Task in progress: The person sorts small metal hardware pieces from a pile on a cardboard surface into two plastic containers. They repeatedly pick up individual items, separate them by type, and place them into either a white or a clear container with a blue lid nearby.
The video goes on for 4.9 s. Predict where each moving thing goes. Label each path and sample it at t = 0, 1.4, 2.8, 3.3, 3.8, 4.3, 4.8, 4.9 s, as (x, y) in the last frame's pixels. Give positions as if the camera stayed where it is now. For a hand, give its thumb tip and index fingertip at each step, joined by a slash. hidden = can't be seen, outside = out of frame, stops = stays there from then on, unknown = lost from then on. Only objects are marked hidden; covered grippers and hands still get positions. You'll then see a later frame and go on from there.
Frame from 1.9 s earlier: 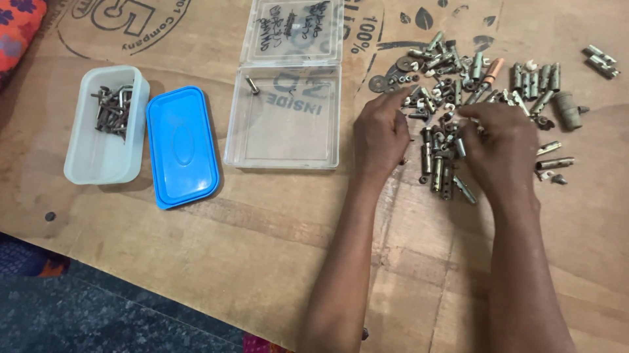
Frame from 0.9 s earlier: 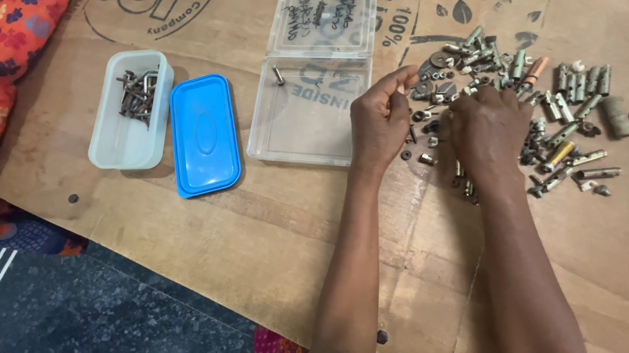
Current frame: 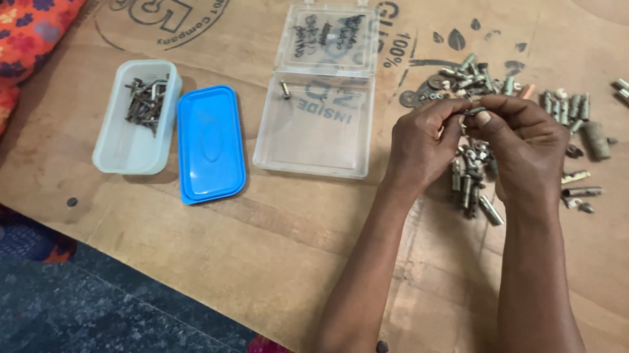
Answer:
short silver bolt: (475, 112) (293, 93) (302, 93) (302, 93) (306, 92) stops
left hand: (462, 115)/(469, 96) (274, 91)/(276, 78) (274, 92)/(275, 78) (274, 92)/(275, 78) (292, 88)/(295, 72) (436, 129)/(441, 112) (465, 168)/(462, 137) (463, 169)/(459, 142)
right hand: (481, 115)/(484, 102) (298, 93)/(294, 81) (305, 93)/(299, 80) (307, 93)/(301, 77) (327, 80)/(325, 62) (468, 125)/(463, 114) (482, 167)/(482, 143) (492, 170)/(486, 143)

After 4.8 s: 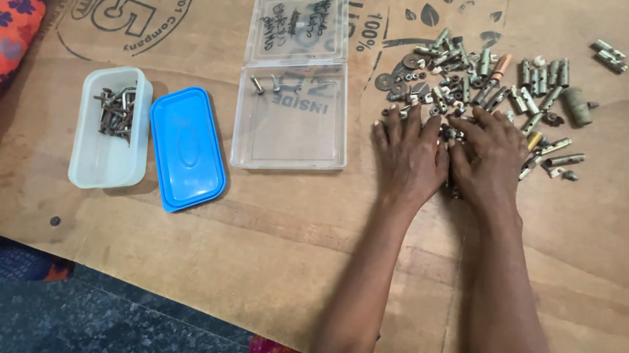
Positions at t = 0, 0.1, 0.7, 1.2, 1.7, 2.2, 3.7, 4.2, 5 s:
left hand: (440, 149)/(435, 117) (438, 150)/(432, 122) (457, 144)/(449, 137) (427, 118)/(433, 101) (428, 116)/(434, 95) (423, 127)/(433, 103) (476, 160)/(477, 140) (444, 130)/(449, 108) (426, 126)/(432, 108)
right hand: (458, 145)/(456, 121) (468, 148)/(460, 120) (495, 135)/(485, 124) (524, 122)/(513, 109) (548, 128)/(537, 124) (515, 132)/(529, 116) outside outside/(624, 123) (524, 130)/(512, 126)

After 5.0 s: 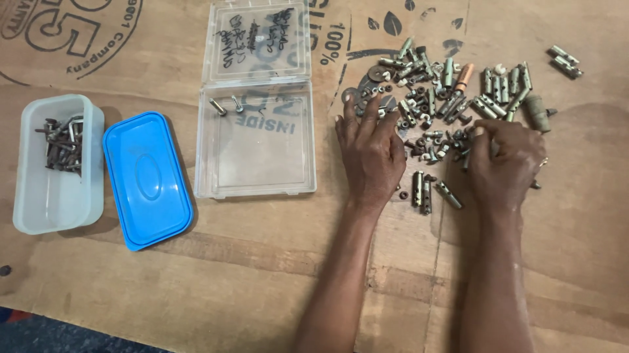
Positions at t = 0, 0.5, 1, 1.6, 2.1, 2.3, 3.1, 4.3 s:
small dull metal bolt: hidden hidden hidden hidden (460, 116) (465, 119) (422, 134) (407, 127)
left hand: (393, 134)/(398, 116) (372, 127)/(380, 99) (331, 122)/(340, 92) (343, 120)/(356, 95) (369, 118)/(380, 97) (379, 123)/(394, 104) (381, 115)/(384, 99) (400, 129)/(403, 113)
right hand: (488, 133)/(476, 129) (424, 141)/(419, 134) (394, 161)/(397, 148) (463, 126)/(456, 119) (468, 121)/(471, 112) (471, 119)/(474, 105) (431, 132)/(431, 121) (413, 127)/(411, 117)

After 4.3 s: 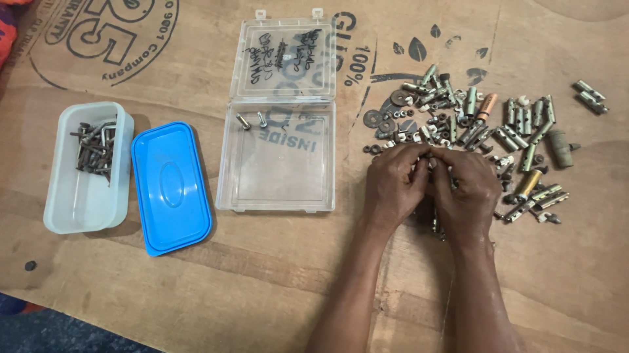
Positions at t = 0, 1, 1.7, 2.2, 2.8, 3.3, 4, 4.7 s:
small dull metal bolt: (430, 160) (341, 151) (302, 136) (292, 131) (283, 129) stops
left hand: (423, 161)/(427, 146) (343, 157)/(340, 145) (291, 146)/(293, 130) (262, 147)/(263, 127) (239, 165)/(242, 147) (243, 165)/(243, 149) (315, 167)/(314, 155) (412, 191)/(416, 173)
right hand: (436, 161)/(436, 151) (352, 158)/(348, 148) (298, 144)/(295, 133) (285, 137)/(280, 126) (272, 134)/(265, 124) (267, 134)/(261, 123) (322, 151)/(311, 141) (431, 172)/(426, 161)

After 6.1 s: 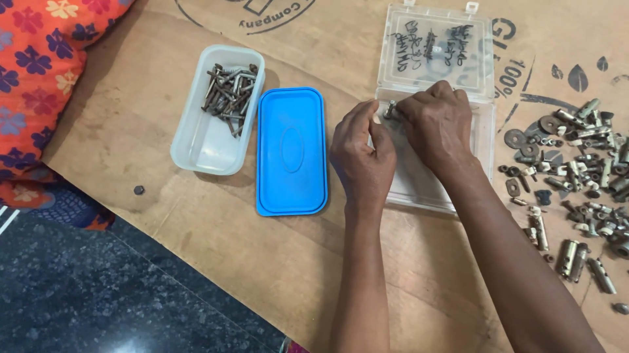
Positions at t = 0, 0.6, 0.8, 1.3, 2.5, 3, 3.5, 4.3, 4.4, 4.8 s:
left hand: (373, 123)/(374, 102) (370, 123)/(373, 103) (376, 123)/(376, 104) (374, 122)/(375, 102) (388, 122)/(393, 102) (432, 126)/(440, 106) (571, 181)/(594, 160) (543, 176)/(541, 157) (544, 181)/(543, 165) (590, 177)/(591, 166)
right hand: (402, 115)/(402, 110) (413, 141)/(407, 131) (415, 138)/(407, 124) (416, 136)/(408, 124) (585, 190)/(603, 177) outside outside (617, 192)/(615, 186) (603, 189)/(604, 180) (584, 187)/(591, 167)

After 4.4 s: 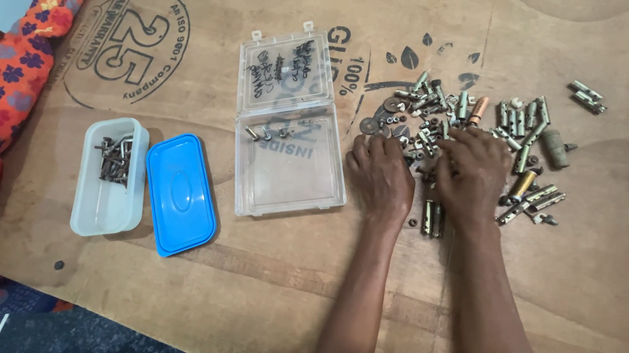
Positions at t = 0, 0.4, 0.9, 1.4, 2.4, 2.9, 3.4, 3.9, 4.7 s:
small metal nut: hidden (424, 148) (427, 143) (429, 142) (393, 132) (393, 134) hidden hidden hidden
left hand: (396, 160)/(391, 146) (419, 146)/(415, 137) (421, 141)/(425, 128) (417, 147)/(423, 133) (391, 136)/(395, 122) (391, 141)/(396, 127) (423, 164)/(426, 141) (450, 160)/(445, 146) (461, 187)/(463, 174)
right hand: (443, 152)/(440, 143) (425, 155)/(421, 137) (432, 148)/(436, 134) (434, 151)/(441, 141) (496, 147)/(494, 144) (469, 153)/(471, 151) (445, 163)/(442, 142) (566, 173)/(564, 156) (592, 183)/(589, 166)

